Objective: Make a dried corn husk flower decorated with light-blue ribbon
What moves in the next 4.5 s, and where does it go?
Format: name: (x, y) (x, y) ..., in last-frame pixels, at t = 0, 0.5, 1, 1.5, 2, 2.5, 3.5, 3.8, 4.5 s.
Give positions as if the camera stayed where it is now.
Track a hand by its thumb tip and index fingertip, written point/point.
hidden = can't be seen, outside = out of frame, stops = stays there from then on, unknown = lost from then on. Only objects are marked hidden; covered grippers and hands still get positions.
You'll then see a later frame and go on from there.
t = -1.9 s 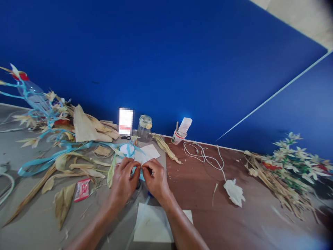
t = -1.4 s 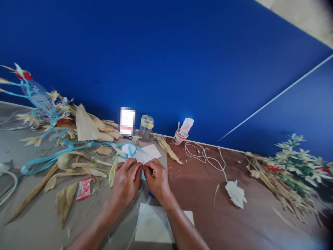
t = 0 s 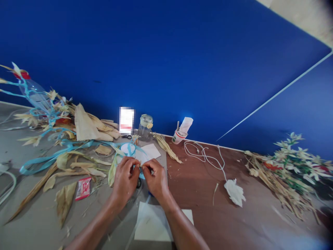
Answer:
small pale corn husk flower piece: (140, 167) (140, 165) (142, 166) (141, 167) (141, 167) (141, 167) (149, 161) (146, 162) (146, 162)
right hand: (145, 167)/(141, 171) (144, 169)/(141, 166) (144, 166)/(141, 168) (144, 166)/(139, 168) (144, 167)/(140, 169) (145, 166)/(140, 169) (146, 163)/(144, 164) stops

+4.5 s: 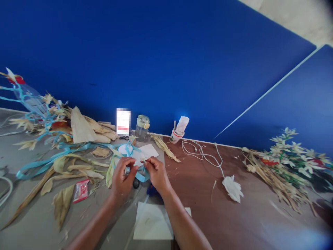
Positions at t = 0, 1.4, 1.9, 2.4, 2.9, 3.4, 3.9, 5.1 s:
left hand: (137, 165)/(136, 162) (137, 170)/(139, 171) (136, 164)/(134, 168) (140, 165)/(138, 160) (138, 168)/(144, 164) (135, 167)/(141, 161) (135, 167)/(141, 160) (138, 165)/(139, 162)

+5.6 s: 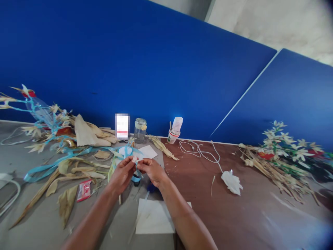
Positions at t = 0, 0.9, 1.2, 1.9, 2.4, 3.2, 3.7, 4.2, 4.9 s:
small pale corn husk flower piece: (136, 160) (131, 158) (115, 154) (114, 154) (125, 152) (114, 146) (116, 150) (115, 153) (120, 154)
black-handled scissors: (135, 181) (135, 181) (135, 181) (135, 181) (135, 181) (124, 184) (132, 179) (145, 177) (137, 177)
left hand: (137, 160)/(137, 159) (133, 158)/(131, 159) (120, 154)/(119, 157) (119, 154)/(119, 156) (127, 154)/(124, 157) (118, 148)/(115, 149) (119, 154)/(120, 152) (118, 155)/(118, 153) (124, 156)/(123, 154)
right hand: (136, 164)/(138, 166) (146, 148)/(142, 144) (128, 142)/(128, 134) (133, 142)/(132, 136) (163, 191)/(158, 191) (127, 184)/(129, 177) (137, 183)/(136, 175) (147, 174)/(139, 176) (138, 179)/(131, 183)

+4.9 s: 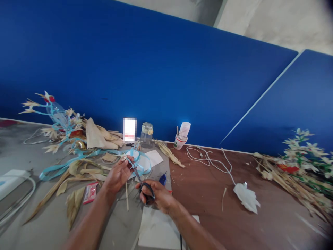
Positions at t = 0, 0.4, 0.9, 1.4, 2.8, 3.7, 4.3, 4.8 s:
left hand: (129, 161)/(129, 158) (130, 161)/(129, 158) (130, 160)/(129, 159) (131, 161)/(129, 159) (133, 161)/(131, 159) (131, 161)/(129, 160) (133, 162)/(132, 161) (137, 162)/(136, 163)

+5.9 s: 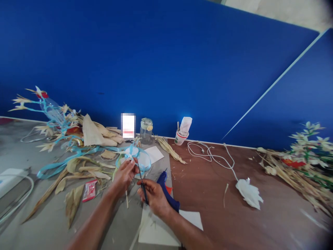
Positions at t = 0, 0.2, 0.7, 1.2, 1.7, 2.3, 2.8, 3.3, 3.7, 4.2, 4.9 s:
left hand: (136, 161)/(137, 162) (139, 163)/(138, 164) (140, 164)/(139, 165) (138, 163)/(139, 165) (139, 165)/(139, 169) (140, 164)/(139, 170) (140, 164)/(139, 169) (139, 164)/(141, 163) stops
right hand: (137, 187)/(137, 185) (136, 189)/(137, 185) (136, 188)/(138, 185) (147, 184)/(140, 186) (137, 190)/(137, 186) (139, 192)/(138, 188) (140, 192)/(137, 192) (139, 190)/(140, 188) (137, 191)/(139, 191) (138, 188)/(139, 189) (136, 190)/(139, 191)

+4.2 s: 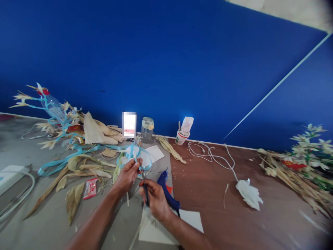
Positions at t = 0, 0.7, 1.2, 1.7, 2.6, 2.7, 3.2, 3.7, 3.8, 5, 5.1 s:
small pale corn husk flower piece: (136, 160) (138, 160) (138, 160) (138, 160) (129, 156) (129, 157) (131, 159) (137, 161) (136, 161) (129, 159) (131, 158)
black-handled scissors: (144, 183) (145, 183) (146, 182) (144, 184) (143, 184) (141, 188) (138, 195) stops
right hand: (140, 187)/(140, 188) (137, 189)/(140, 190) (146, 186)/(141, 189) (141, 188)/(140, 190) (143, 190)/(143, 187) (143, 196)/(144, 191) (144, 163)/(142, 167) (137, 170)/(142, 172) (138, 171)/(142, 174) (141, 179)/(140, 182) (141, 176)/(142, 182)

